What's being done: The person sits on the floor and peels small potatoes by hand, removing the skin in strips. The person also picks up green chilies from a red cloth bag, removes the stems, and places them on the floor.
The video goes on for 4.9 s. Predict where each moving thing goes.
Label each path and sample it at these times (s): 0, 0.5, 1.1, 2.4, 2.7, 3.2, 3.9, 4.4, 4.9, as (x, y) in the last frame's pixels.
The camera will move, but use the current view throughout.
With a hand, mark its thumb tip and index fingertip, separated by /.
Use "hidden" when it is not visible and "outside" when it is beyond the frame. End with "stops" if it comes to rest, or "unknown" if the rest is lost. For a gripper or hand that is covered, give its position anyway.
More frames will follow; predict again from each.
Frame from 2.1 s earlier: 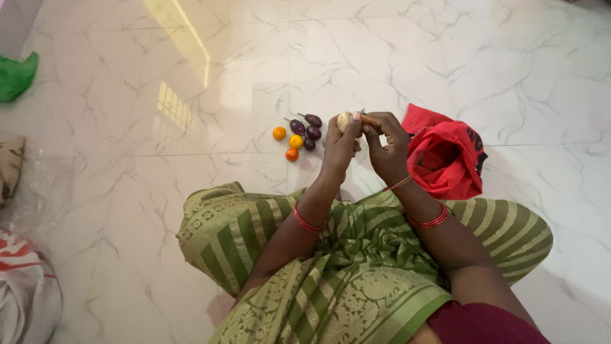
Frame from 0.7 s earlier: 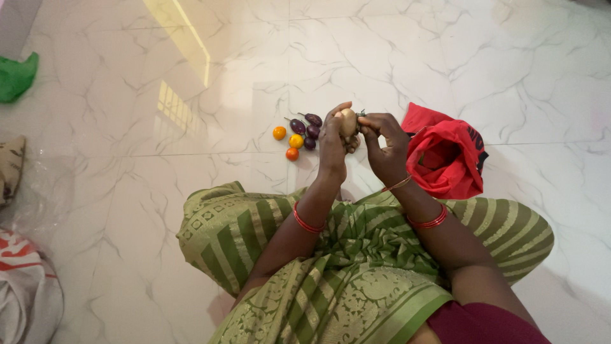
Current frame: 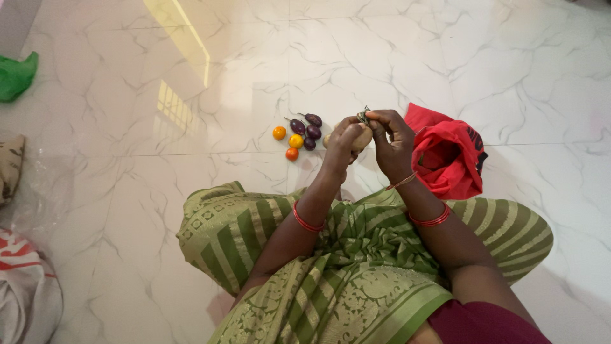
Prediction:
small pale potato: (361, 135) (346, 125) (353, 120) (334, 121) (349, 118) (362, 123) (344, 119) (356, 124) (336, 124)
small dark peeler: (366, 117) (360, 122) (362, 118) (348, 129) (365, 116) (374, 109) (353, 124) (370, 111) (356, 120)
left hand: (358, 124)/(366, 120) (330, 106)/(340, 125) (344, 114)/(347, 110) (311, 110)/(332, 108) (331, 110)/(347, 114) (360, 119)/(354, 117) (339, 115)/(335, 110) (363, 124)/(349, 113) (341, 115)/(336, 112)
right hand: (372, 122)/(369, 116) (362, 127)/(363, 122) (360, 127)/(361, 120) (350, 139)/(348, 130) (364, 124)/(363, 119) (377, 119)/(374, 112) (355, 132)/(352, 126) (373, 118)/(371, 112) (355, 130)/(354, 122)

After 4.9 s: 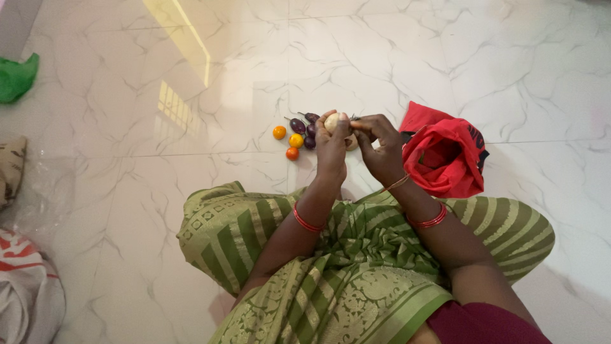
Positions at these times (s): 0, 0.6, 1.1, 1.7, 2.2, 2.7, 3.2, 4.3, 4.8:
small pale potato: (335, 124) (346, 121) (350, 124) (355, 121) (369, 126) stops
small dark peeler: (355, 120) (361, 119) (364, 114) (369, 127) (373, 128) hidden hidden hidden hidden
left hand: (341, 115)/(335, 112) (338, 121)/(340, 108) (352, 123)/(345, 106) (346, 121)/(347, 107) (343, 121)/(339, 108) (336, 124)/(335, 115) (335, 122)/(336, 115) (343, 121)/(344, 114) (352, 121)/(352, 113)
right hand: (354, 131)/(353, 123) (360, 128)/(357, 120) (364, 124)/(362, 117) (350, 130)/(355, 106) (359, 136)/(366, 118) (351, 171)/(346, 168) (344, 162)/(337, 148) (397, 140)/(386, 129) (463, 148)/(454, 145)

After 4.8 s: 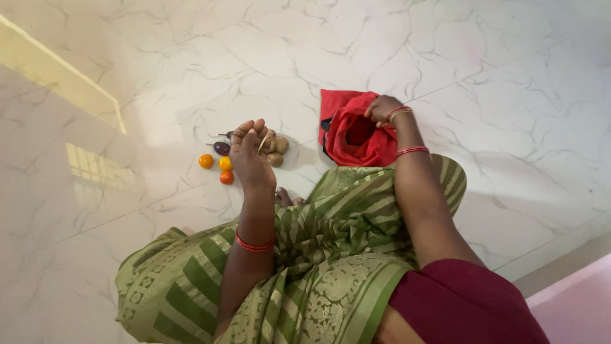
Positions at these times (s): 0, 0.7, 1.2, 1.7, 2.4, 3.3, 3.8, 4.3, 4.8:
small dark peeler: hidden hidden hidden hidden hidden (312, 128) (297, 136) (280, 144) (283, 132)
left hand: (252, 133)/(249, 125) (257, 130)/(256, 123) (260, 131)/(259, 123) (260, 131)/(261, 125) (263, 132)/(264, 125) (305, 139)/(296, 125) (279, 134)/(278, 126) (270, 132)/(271, 123) (270, 131)/(271, 122)
right hand: (373, 118)/(365, 117) (336, 132)/(339, 120) (344, 122)/(349, 112) (358, 115)/(363, 109) (361, 117)/(366, 116) (302, 139)/(300, 140) (283, 133)/(273, 121) (284, 147)/(267, 124) (282, 132)/(277, 124)

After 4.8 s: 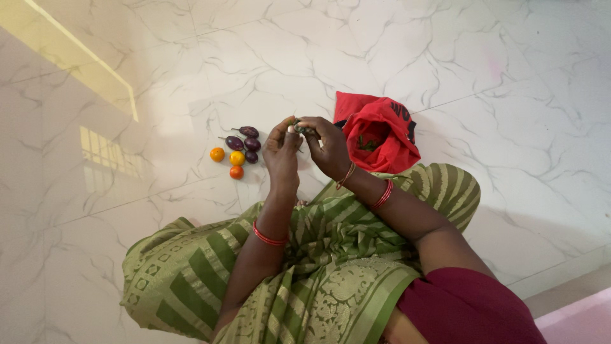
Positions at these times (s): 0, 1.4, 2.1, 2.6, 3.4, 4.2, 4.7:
left hand: (292, 128)/(293, 120) (297, 137)/(295, 120) (297, 139)/(294, 119) (303, 143)/(299, 124) (295, 138)/(290, 119) (291, 139)/(285, 118) (290, 135)/(281, 118)

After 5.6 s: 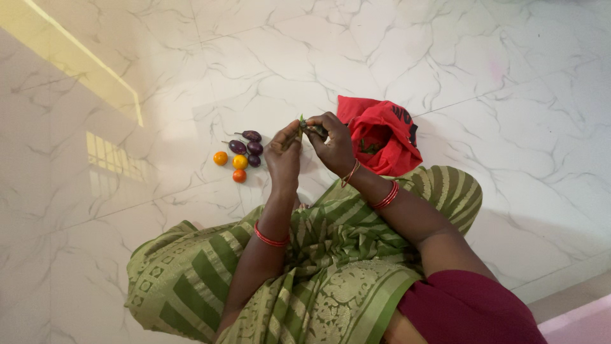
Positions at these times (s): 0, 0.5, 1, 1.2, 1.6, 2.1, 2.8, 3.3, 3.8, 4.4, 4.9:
small dark peeler: (313, 128) (309, 132) (323, 108) (323, 103) (319, 115) (318, 124) hidden hidden (308, 112) (297, 124) (288, 134)
green chili: (302, 124) (297, 120) (310, 100) (309, 98) (304, 114) (309, 120) (260, 106) (283, 113) (297, 102) (276, 128) (280, 129)
red cloth bag: (378, 136) (378, 136) (378, 136) (378, 136) (378, 136) (378, 136) (372, 131) (373, 130) (363, 127) stops
left hand: (299, 140)/(296, 121) (296, 133)/(292, 117) (306, 107)/(304, 91) (307, 109)/(304, 93) (306, 127)/(302, 112) (311, 133)/(309, 120) (265, 111)/(260, 104) (286, 121)/(283, 113) (295, 117)/(294, 103) (284, 141)/(276, 129) (288, 142)/(282, 129)
right hand: (306, 131)/(308, 124) (303, 133)/(302, 124) (313, 110)/(312, 103) (314, 105)/(313, 99) (313, 120)/(312, 111) (311, 126)/(311, 116) (341, 146)/(339, 143) (346, 136)/(345, 132) (299, 113)/(301, 104) (282, 139)/(273, 132) (285, 138)/(280, 127)

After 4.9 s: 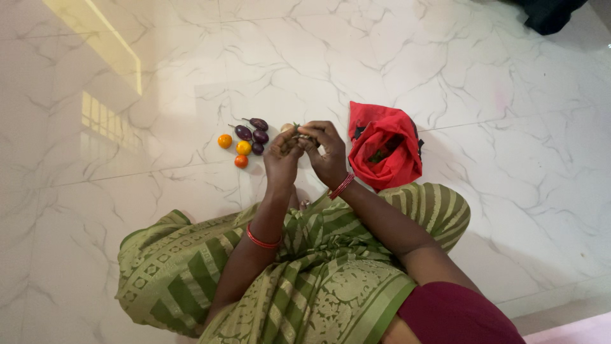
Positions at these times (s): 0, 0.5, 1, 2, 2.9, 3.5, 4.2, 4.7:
left hand: (302, 144)/(297, 129) (298, 146)/(295, 127) (299, 144)/(292, 126) (308, 146)/(300, 129) (304, 147)/(299, 129) (309, 151)/(303, 135) (302, 145)/(302, 140) (293, 139)/(288, 125)

